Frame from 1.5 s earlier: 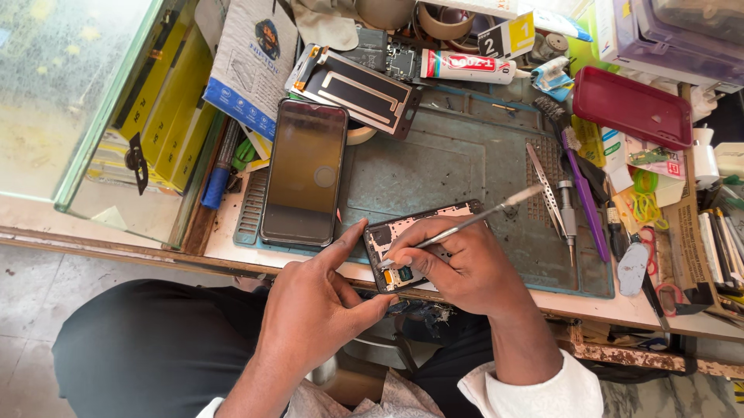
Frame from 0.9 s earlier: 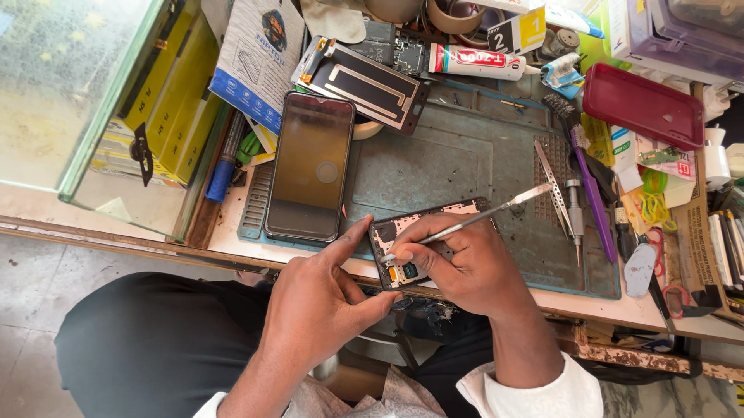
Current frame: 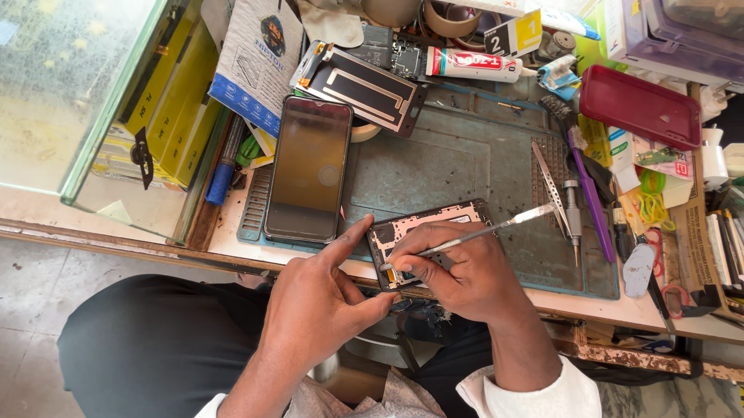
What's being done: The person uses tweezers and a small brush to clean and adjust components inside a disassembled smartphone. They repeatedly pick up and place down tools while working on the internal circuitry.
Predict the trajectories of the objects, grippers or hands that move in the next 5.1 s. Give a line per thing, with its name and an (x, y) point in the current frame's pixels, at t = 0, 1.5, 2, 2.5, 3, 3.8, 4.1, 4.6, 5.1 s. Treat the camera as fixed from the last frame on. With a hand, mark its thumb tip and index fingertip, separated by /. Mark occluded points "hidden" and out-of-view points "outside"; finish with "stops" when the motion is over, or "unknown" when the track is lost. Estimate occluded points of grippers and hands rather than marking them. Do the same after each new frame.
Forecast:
double-ended metal spudger: (467, 237) (561, 206) (547, 185) (526, 192) stops
metal tweezers: (551, 188) (551, 188) (551, 188) (596, 214) (460, 351) (426, 327) (424, 328) (406, 332) (427, 326)
right hand: (400, 262)/(400, 259) (537, 191)/(521, 203) (540, 203)/(559, 196) (580, 197)/(589, 193) (419, 290)/(421, 269) (400, 302)/(404, 288) (399, 303)/(408, 293) (389, 305)/(393, 290) (399, 295)/(405, 285)

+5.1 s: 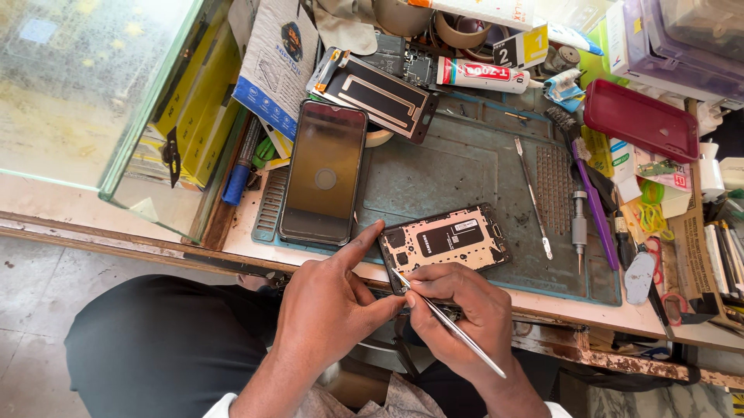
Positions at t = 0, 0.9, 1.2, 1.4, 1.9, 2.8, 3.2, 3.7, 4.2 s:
metal tweezers: (450, 324) (426, 323) (436, 315) (440, 318) (435, 318) (427, 317) (436, 311) (462, 345) (558, 384)
left hand: (395, 305)/(378, 215) (386, 305)/(378, 216) (388, 306)/(374, 218) (390, 305)/(374, 218) (388, 307)/(375, 216) (383, 306)/(374, 218) (392, 310)/(370, 218) (397, 312)/(398, 280) (439, 328)/(424, 335)
right hand: (411, 297)/(417, 288) (395, 291)/(401, 283) (400, 288)/(404, 279) (403, 293)/(408, 285) (399, 289)/(406, 287) (392, 284)/(398, 281) (401, 284)/(404, 274) (419, 320)/(425, 309) (511, 357)/(520, 344)

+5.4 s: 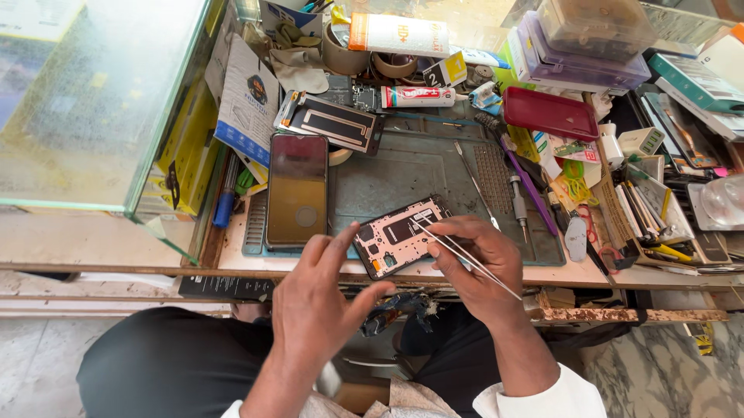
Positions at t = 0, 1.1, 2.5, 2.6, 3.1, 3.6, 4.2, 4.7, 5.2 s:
metal tweezers: (467, 259) (410, 267) (413, 266) (412, 265) (412, 263) (411, 264) (412, 263) stops
left hand: (391, 290)/(349, 219) (379, 290)/(344, 219) stops
right hand: (434, 251)/(438, 232) (382, 263)/(379, 248) (382, 259)/(383, 248) (382, 259)/(382, 248) (381, 259)/(379, 250) (380, 258)/(380, 247) (382, 256)/(382, 245) stops

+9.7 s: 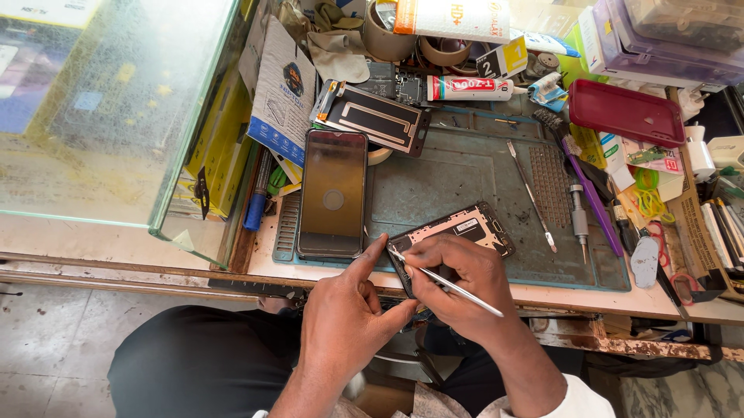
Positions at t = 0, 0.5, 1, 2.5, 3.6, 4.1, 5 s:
metal tweezers: (448, 283) (442, 284) (454, 292) (435, 286) (437, 285) (470, 302) (467, 297)
right hand: (414, 274)/(416, 264) (411, 272)/(412, 264) (413, 274)/(416, 266) (406, 272)/(410, 263) (404, 271)/(407, 263) (423, 293)/(430, 289) (424, 293)/(431, 287)

